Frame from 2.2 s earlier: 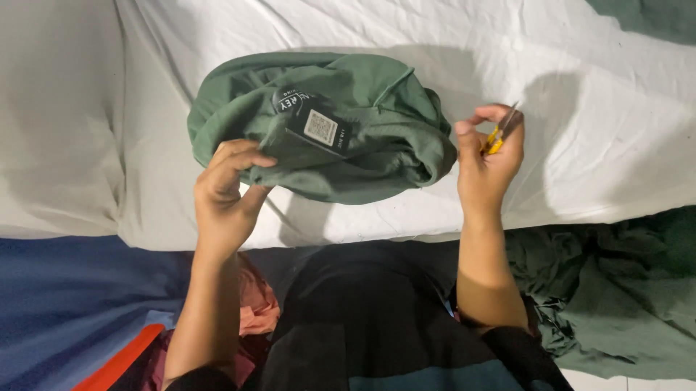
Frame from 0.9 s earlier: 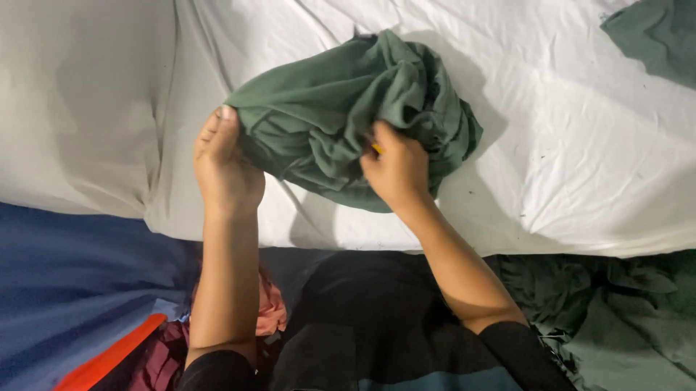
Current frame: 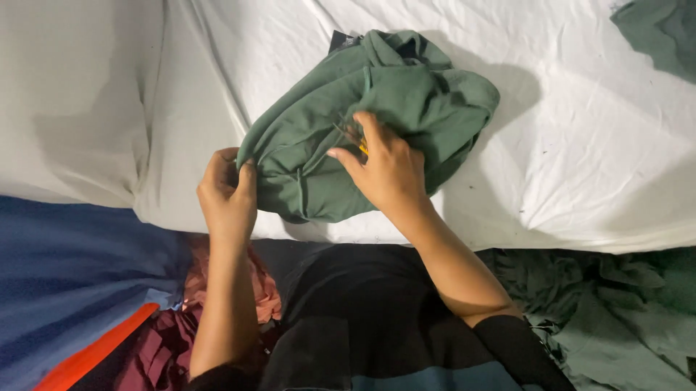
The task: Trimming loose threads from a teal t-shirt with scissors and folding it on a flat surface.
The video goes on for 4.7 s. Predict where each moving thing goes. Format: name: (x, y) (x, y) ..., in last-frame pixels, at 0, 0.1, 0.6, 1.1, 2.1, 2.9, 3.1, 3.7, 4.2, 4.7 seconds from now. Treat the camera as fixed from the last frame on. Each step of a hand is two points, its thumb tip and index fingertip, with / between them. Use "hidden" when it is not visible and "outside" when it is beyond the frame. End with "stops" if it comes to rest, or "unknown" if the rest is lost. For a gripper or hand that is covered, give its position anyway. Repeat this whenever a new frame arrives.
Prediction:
green t-shirt with black hang tag: (359, 114) (361, 120) (368, 124) (375, 125) (362, 140) (372, 124) (353, 136) (353, 118) (340, 135) (335, 135)
yellow-handled thread snips: (358, 141) (360, 152) (404, 197) (373, 178) (457, 131) (417, 165) (424, 168) (381, 175) (447, 145) (441, 141)
left hand: (249, 163)/(246, 156) (248, 161)/(232, 149) (316, 143)/(313, 138) (283, 136)/(285, 133) (304, 139)/(313, 147) (363, 184)/(344, 163) (233, 115)/(232, 128) (337, 143)/(329, 100) (265, 163)/(266, 138) (295, 141)/(294, 102)
right hand: (336, 152)/(357, 117) (352, 154)/(361, 141) (380, 204)/(388, 203) (347, 170)/(356, 165) (408, 130)/(430, 108) (382, 181)/(374, 169) (375, 162)/(398, 129) (353, 188)/(359, 167) (406, 145)/(439, 126) (414, 123)/(427, 116)

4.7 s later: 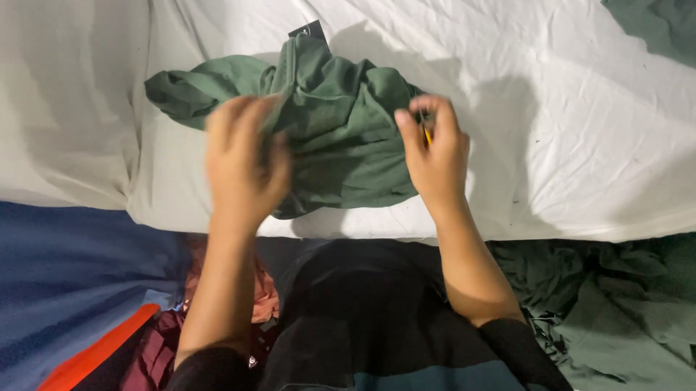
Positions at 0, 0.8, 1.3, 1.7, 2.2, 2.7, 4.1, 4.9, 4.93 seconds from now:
green t-shirt with black hang tag: (321, 130) (320, 133) (327, 130) (317, 140) (321, 135) (328, 131) (320, 130) (339, 134) (339, 135)
yellow-handled thread snips: (426, 131) (466, 163) (453, 185) (399, 149) (450, 122) (519, 89) (471, 146) (593, 147) (568, 136)
left hand: (278, 137)/(273, 97) (303, 166)/(291, 177) (341, 150)/(332, 140) (298, 167)/(298, 161) (295, 116)/(271, 106) (358, 212)/(356, 199) (280, 104)/(315, 100) (245, 115)/(218, 78) (250, 115)/(223, 75)
right hand: (398, 115)/(412, 107) (438, 139)/(453, 137) (436, 176)/(436, 174) (376, 141)/(386, 139) (414, 118)/(415, 117) (490, 75)/(478, 91) (450, 123)/(461, 116) (566, 121)/(595, 106) (533, 120)/(561, 100)

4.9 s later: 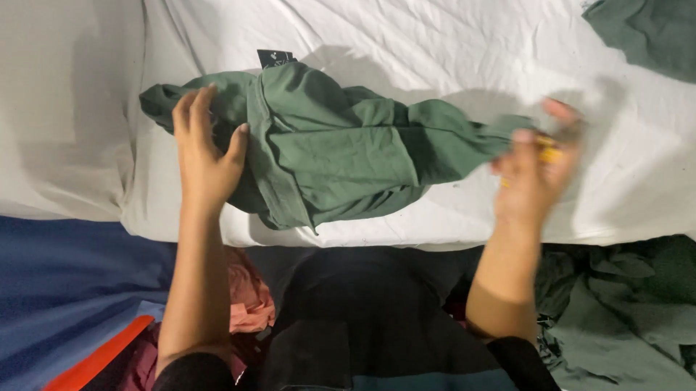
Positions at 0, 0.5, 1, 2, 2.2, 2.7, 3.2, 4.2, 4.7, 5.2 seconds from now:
green t-shirt with black hang tag: (332, 147) (347, 147) (332, 90) (343, 126) (348, 125) (333, 102) outside (357, 130) (349, 127) (303, 5)
yellow-handled thread snips: (551, 147) (564, 147) (543, 79) (508, 182) (465, 198) (519, 97) (667, 46) (525, 188) (506, 51) outside
left hand: (244, 128)/(217, 90) (204, 140)/(207, 151) unknown
right hand: (518, 131)/(543, 112) (520, 144)/(533, 127) (512, 73)/(523, 68) (470, 171)/(508, 158) (431, 220)/(468, 188) (476, 123)/(493, 82) outside (503, 177)/(501, 178) (484, 45)/(489, 52) outside

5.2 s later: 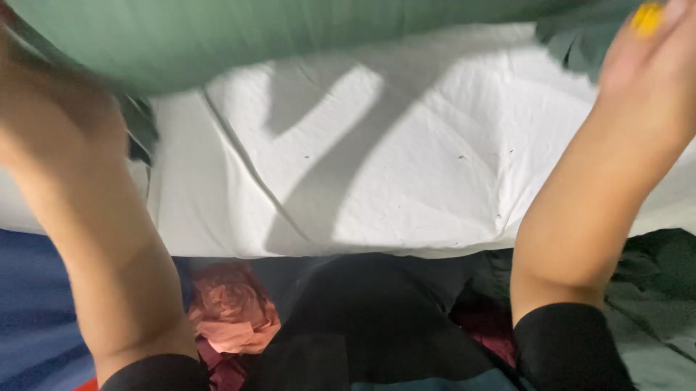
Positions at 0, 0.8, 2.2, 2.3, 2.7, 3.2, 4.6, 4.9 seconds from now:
green t-shirt with black hang tag: (294, 27) (345, 135) (340, 132) stops
yellow-handled thread snips: (648, 18) (430, 186) (380, 154) (380, 153) (384, 140) (376, 160) (358, 158) (359, 160)
left hand: (51, 38)/(41, 10) (247, 206)/(232, 181) (339, 154)/(338, 146) (340, 154)/(339, 148) (340, 151)/(344, 138) (340, 150)/(337, 138) (339, 153)/(340, 143) (340, 154)/(340, 146)
right hand: (690, 9)/(686, 59) (419, 181)/(426, 161) (354, 152)/(359, 145) (354, 149)/(356, 148) (363, 140)/(361, 140) (372, 166)/(374, 150) (359, 171)/(362, 155) (361, 171)/(362, 158)

